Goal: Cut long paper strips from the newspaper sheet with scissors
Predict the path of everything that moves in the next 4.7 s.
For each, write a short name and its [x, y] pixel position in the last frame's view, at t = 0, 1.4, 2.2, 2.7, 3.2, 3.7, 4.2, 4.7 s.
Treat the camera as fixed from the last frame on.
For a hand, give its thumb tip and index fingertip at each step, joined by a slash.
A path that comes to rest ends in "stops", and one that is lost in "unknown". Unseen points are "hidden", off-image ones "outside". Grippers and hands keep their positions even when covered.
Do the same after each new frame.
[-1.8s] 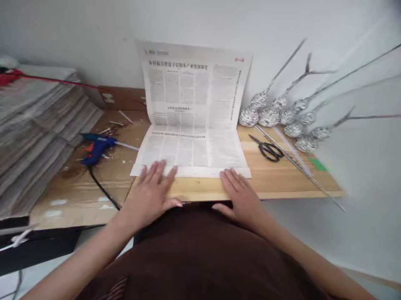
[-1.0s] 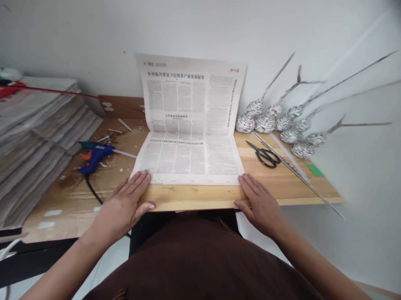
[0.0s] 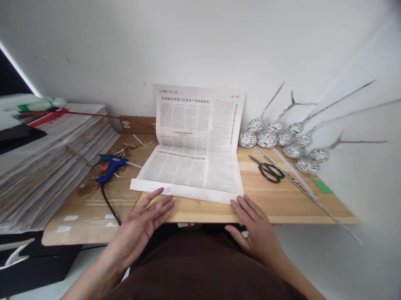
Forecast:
newspaper sheet: [196, 146] [198, 148] [198, 150] [198, 146] [196, 145] [196, 143] [197, 134] [199, 127]
black scissors: [268, 169] [268, 169] [268, 169] [268, 169] [268, 169] [266, 169] [247, 185] [238, 183]
left hand: [163, 201]/[162, 190] [175, 214]/[183, 199] [193, 183]/[184, 169] [201, 180]/[192, 162] [199, 174]/[188, 154] [199, 169]/[185, 145] [201, 152]/[188, 124] [205, 140]/[192, 115]
right hand: [228, 224]/[232, 202] [228, 211]/[219, 203] [235, 199]/[229, 194] [213, 190]/[213, 191] [225, 184]/[222, 194] [272, 174]/[272, 171] [245, 198]/[245, 195] [234, 195]/[239, 193]

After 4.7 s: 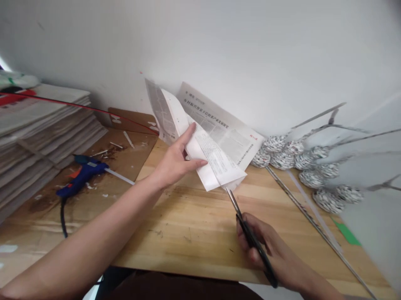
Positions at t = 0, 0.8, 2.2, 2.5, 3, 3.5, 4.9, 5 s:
newspaper sheet: [204, 137] [197, 137] [196, 137] [196, 137] [198, 138] [198, 138] [198, 143] [197, 143]
black scissors: [249, 236] [235, 228] [235, 227] [235, 225] [233, 216] stops
left hand: [209, 161]/[196, 122] [207, 170]/[196, 128] [209, 171]/[194, 128] [209, 171]/[194, 127] [211, 175]/[197, 129] [212, 177]/[198, 128] [206, 172]/[201, 134] [206, 173]/[202, 135]
right hand: [241, 258]/[246, 244] [224, 237]/[230, 229] [223, 229]/[237, 235] [223, 229]/[233, 234] [218, 218]/[226, 223] [219, 218]/[232, 225] [218, 218]/[229, 226] [217, 220]/[231, 228]

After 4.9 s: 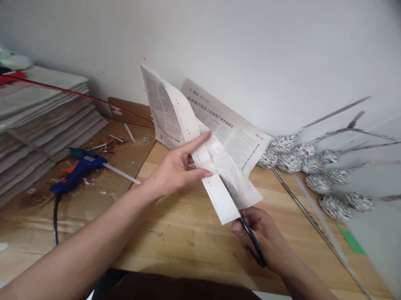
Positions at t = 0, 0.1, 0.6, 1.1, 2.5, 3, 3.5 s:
newspaper sheet: [207, 142] [207, 142] [211, 144] [211, 144] [215, 150] [216, 151] [217, 153]
black scissors: [246, 226] [247, 227] [244, 218] [243, 220] hidden hidden [242, 211]
left hand: [215, 175]/[210, 132] [215, 176]/[211, 133] [215, 181]/[215, 138] [214, 174]/[213, 139] [209, 166]/[208, 133] [212, 168]/[211, 134] [213, 170]/[212, 135]
right hand: [226, 225]/[235, 232] [224, 227]/[237, 235] [230, 214]/[232, 228] [226, 219]/[236, 230] unknown

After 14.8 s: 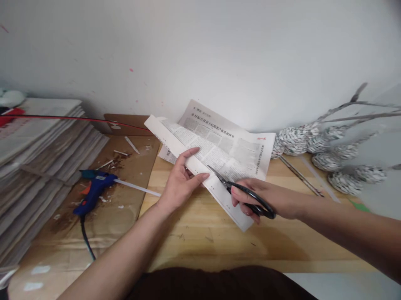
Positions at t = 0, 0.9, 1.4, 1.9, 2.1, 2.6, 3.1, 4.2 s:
black scissors: [243, 193] [238, 189] [237, 189] [240, 190] [238, 187] [237, 187] [234, 184] [231, 180]
left hand: [210, 174]/[198, 150] [210, 173]/[197, 147] [210, 174]/[197, 147] [198, 164]/[187, 143] [198, 165]/[188, 142] [198, 165]/[188, 142] [199, 167]/[190, 143] [189, 160]/[181, 140]
right hand: [224, 191]/[237, 204] [223, 190]/[241, 196] [222, 196]/[244, 196] [221, 192]/[241, 200] [217, 189]/[239, 197] [219, 190]/[240, 197] [213, 191]/[237, 194] [209, 185]/[231, 192]

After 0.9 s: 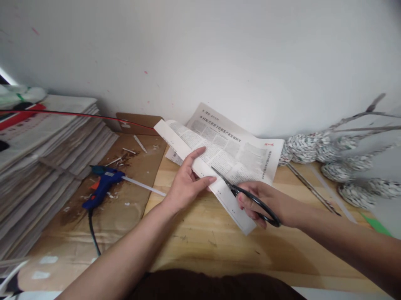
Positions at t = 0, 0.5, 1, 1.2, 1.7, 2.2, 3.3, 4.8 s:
black scissors: [246, 195] [244, 195] [247, 196] [246, 193] [244, 193] [242, 190] [239, 185] [235, 183]
left hand: [217, 177]/[205, 150] [217, 177]/[205, 150] [206, 167]/[195, 145] [206, 167]/[196, 145] [205, 168]/[196, 144] [207, 170]/[198, 146] [197, 162]/[189, 142] [202, 165]/[193, 144]
right hand: [231, 195]/[248, 202] [229, 201]/[250, 202] [228, 197]/[247, 206] [225, 193]/[246, 203] [226, 194]/[247, 203] [220, 195]/[244, 200] [217, 189]/[238, 197] [213, 188]/[232, 196]

